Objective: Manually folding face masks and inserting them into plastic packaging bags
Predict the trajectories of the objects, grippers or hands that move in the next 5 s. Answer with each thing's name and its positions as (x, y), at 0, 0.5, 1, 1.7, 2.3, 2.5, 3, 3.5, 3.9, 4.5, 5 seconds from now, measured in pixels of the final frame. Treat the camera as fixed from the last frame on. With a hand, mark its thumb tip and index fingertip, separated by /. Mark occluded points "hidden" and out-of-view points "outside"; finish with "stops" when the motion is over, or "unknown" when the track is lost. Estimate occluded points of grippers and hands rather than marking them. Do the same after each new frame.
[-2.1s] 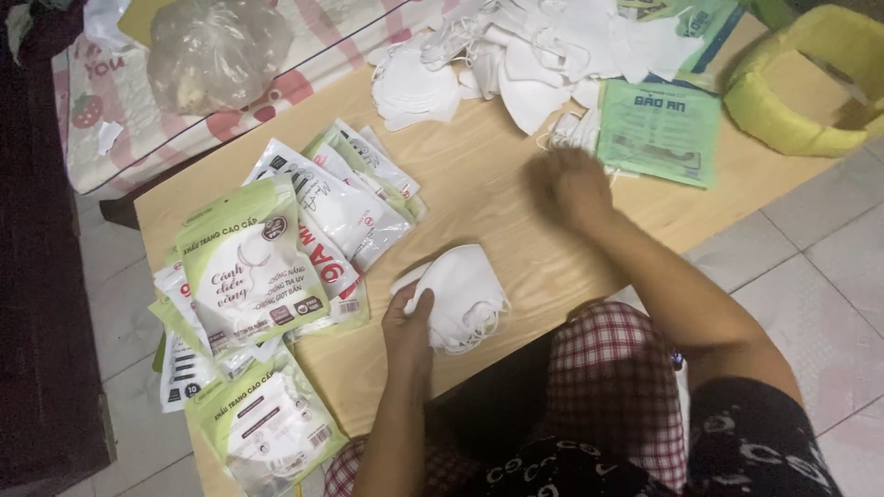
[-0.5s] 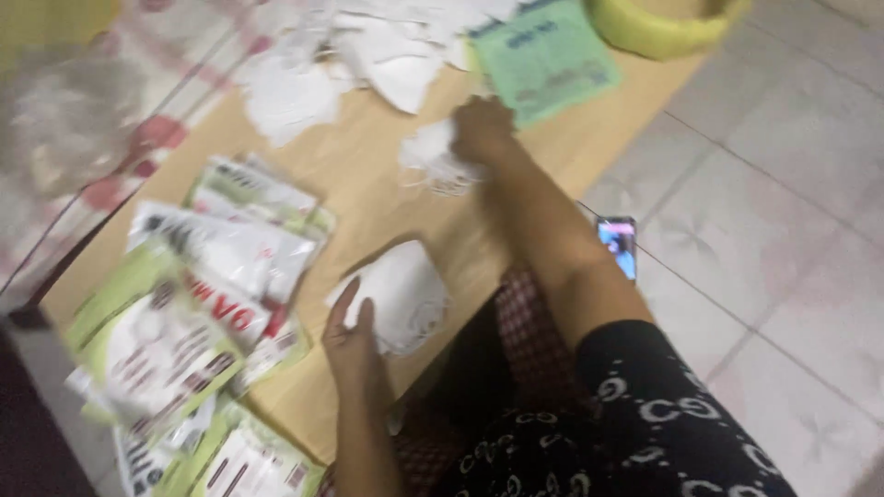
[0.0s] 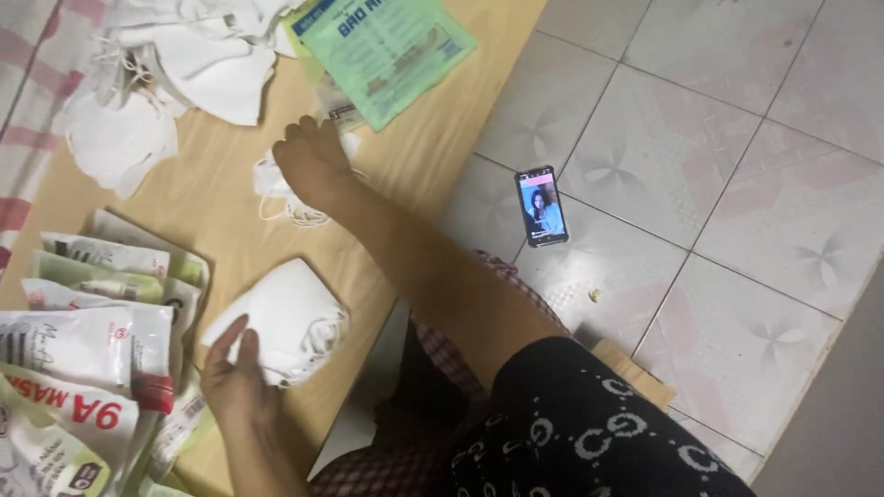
stack of white face masks: (286, 322) (272, 300) (296, 296) (283, 304) (282, 308) (278, 312) (261, 310) (263, 312) (273, 306) (262, 316) (251, 333)
white face mask: (293, 173) (257, 214) (292, 283) hidden hidden hidden hidden hidden hidden hidden hidden
white face mask: hidden hidden (294, 157) (276, 171) (260, 284) (257, 293) hidden hidden hidden hidden hidden
white face mask: hidden hidden hidden hidden (258, 190) (258, 190) (231, 233) (243, 303) hidden hidden hidden
white face mask: hidden hidden hidden hidden hidden hidden hidden (280, 178) (285, 172) (265, 165) (225, 299)
left hand: (251, 333)/(241, 320) (230, 298)/(229, 289) (251, 294)/(249, 288) (233, 311)/(230, 304) (220, 309)/(229, 289) (215, 313)/(227, 290) (199, 319)/(211, 301) (196, 328)/(173, 309) (238, 316)/(232, 300) (226, 330)/(220, 310) (176, 329)/(217, 307)
right hand: (304, 165)/(289, 166) (256, 214)/(245, 183) (274, 226)/(258, 201) (293, 168)/(279, 136) (261, 286)/(243, 262) (257, 297)/(239, 267) (234, 246)/(226, 219) (264, 306)/(255, 263) (306, 161)/(294, 126) (294, 146)/(286, 120) (269, 284)/(246, 265)

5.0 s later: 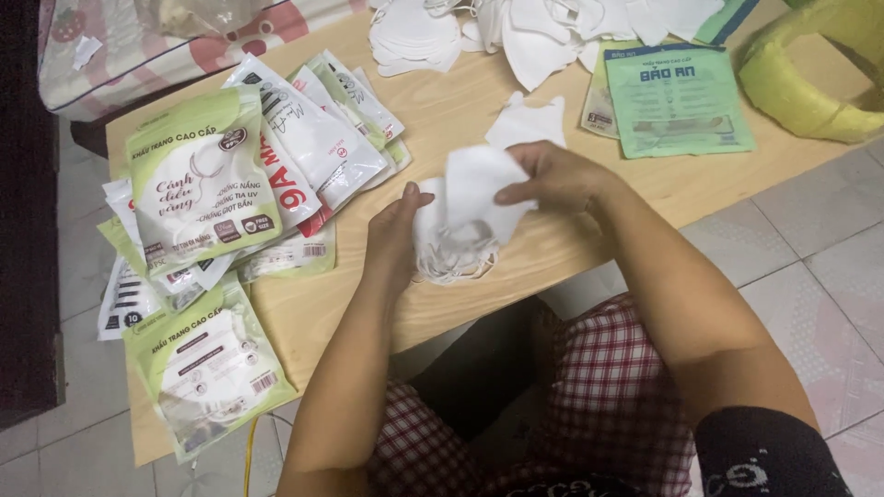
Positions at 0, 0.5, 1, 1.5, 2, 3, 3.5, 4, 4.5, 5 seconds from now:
stack of white face masks: (449, 232) (454, 227) (453, 221) (434, 227) (431, 219) (449, 227) (426, 211) (423, 213) (440, 218) (452, 223)
white face mask: (483, 191) (455, 205) (453, 205) hidden hidden hidden hidden hidden hidden hidden
white face mask: (528, 121) (528, 121) (528, 121) (516, 127) (524, 125) (443, 182) (433, 199) hidden hidden hidden
small bunch of white face masks: hidden hidden hidden hidden hidden hidden (475, 229) (462, 251) (535, 157) (532, 143)
left hand: (419, 185)/(436, 196) (414, 195)/(425, 198) (411, 191)/(418, 196) (407, 210)/(395, 183) (404, 207)/(402, 189) (395, 164)/(417, 176) (398, 183)/(391, 181) (394, 179)/(389, 178) (412, 195)/(408, 188) (428, 194)/(422, 194)
right hand: (495, 207)/(482, 183) (468, 187)/(467, 167) (464, 194)/(469, 179) (518, 162)/(516, 153) (496, 153)/(486, 138) (460, 146)/(452, 151) (462, 165)/(464, 153) (445, 223)/(446, 188) (577, 155)/(570, 143) (555, 129)/(554, 121)

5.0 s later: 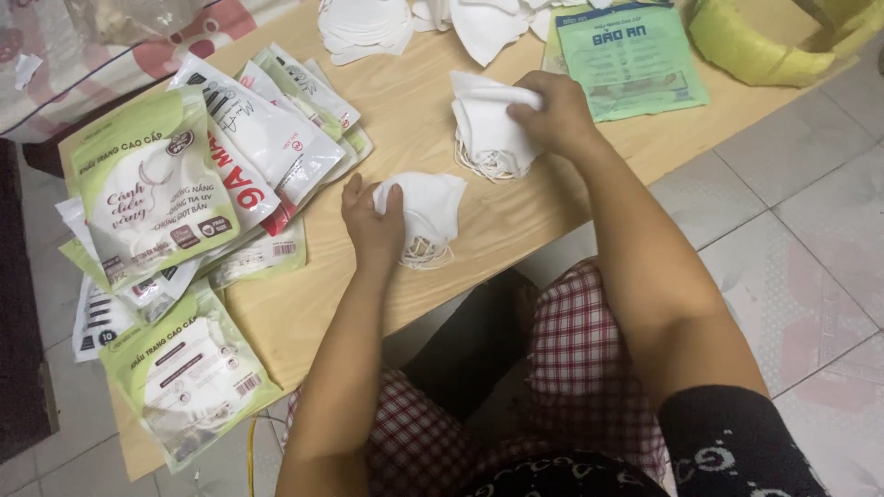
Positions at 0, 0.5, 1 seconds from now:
small bunch of white face masks: (493, 124) (460, 189) (449, 192)
left hand: (393, 187)/(388, 187) (375, 172)/(388, 176) (370, 175)/(382, 177)
right hand: (514, 107)/(512, 99) (466, 173)/(452, 155) (453, 171)/(447, 155)

